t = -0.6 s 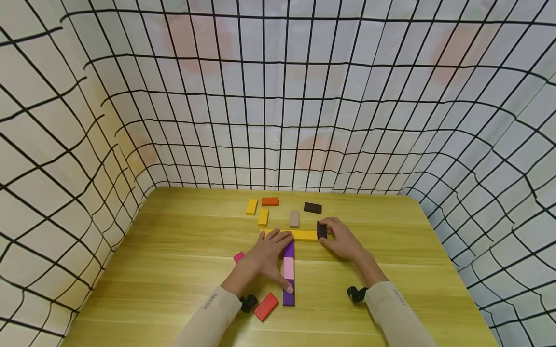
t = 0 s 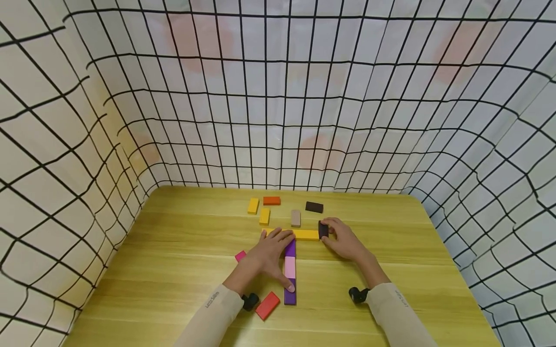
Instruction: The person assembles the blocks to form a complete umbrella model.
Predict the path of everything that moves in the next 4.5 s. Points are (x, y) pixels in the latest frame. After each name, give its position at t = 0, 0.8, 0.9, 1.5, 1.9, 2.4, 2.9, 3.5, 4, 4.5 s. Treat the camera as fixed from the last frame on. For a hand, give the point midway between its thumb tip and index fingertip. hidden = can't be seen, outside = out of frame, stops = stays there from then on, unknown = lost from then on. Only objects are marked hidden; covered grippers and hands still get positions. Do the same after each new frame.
right hand: (325, 229) (325, 229) (325, 230) (325, 230) (325, 228) (324, 217) (317, 209) (317, 210) (317, 212) (316, 216)

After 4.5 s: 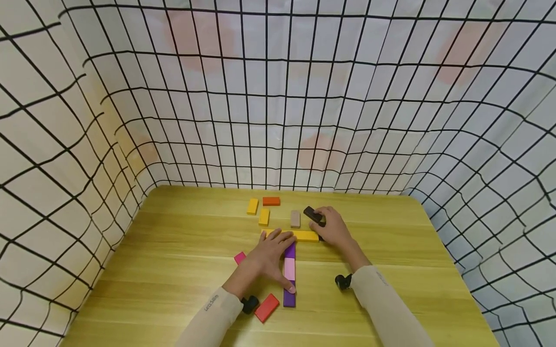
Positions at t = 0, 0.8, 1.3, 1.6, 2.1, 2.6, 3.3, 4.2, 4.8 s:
beige block: (295, 219) (295, 219) (295, 219) (295, 219) (295, 219) (295, 218) (294, 217) (301, 205) (298, 206)
right hand: (316, 217) (313, 223) (314, 223) (313, 223) (307, 217) (299, 218) (299, 217) (306, 205) (303, 207)

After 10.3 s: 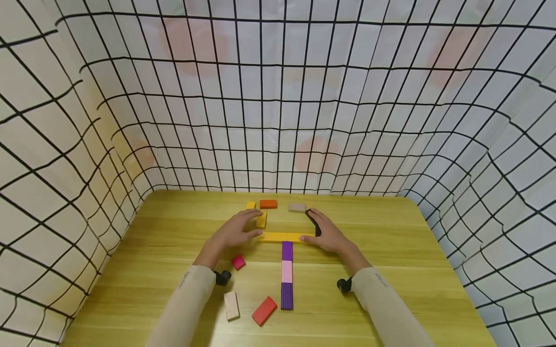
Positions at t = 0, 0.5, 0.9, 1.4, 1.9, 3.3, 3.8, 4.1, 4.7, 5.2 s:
short yellow block: (261, 220) (262, 221) (258, 222) (253, 226) stops
left hand: (267, 222) (268, 221) (262, 223) (258, 228) (256, 232) (258, 232) (258, 232) (258, 232) (258, 232) (254, 219)

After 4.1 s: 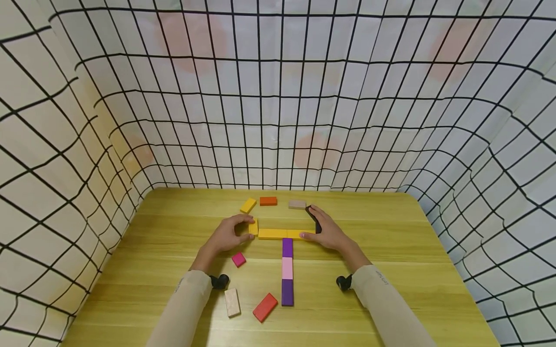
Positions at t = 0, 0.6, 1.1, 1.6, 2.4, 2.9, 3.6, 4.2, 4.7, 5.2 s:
short yellow block: (248, 205) (248, 205) (248, 205) (249, 205) (247, 207) (252, 209) (260, 209) stops
left hand: (258, 229) (258, 229) (254, 216) (249, 203) (251, 209) (256, 211) (264, 210) stops

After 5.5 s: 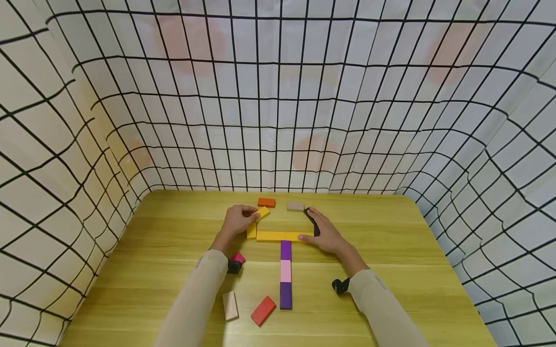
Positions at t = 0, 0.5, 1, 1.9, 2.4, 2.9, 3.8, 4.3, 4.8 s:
orange block: (267, 202) (267, 202) (267, 203) (277, 204) stops
left hand: (263, 213) (263, 212) (273, 210) (285, 214) (287, 218) unknown

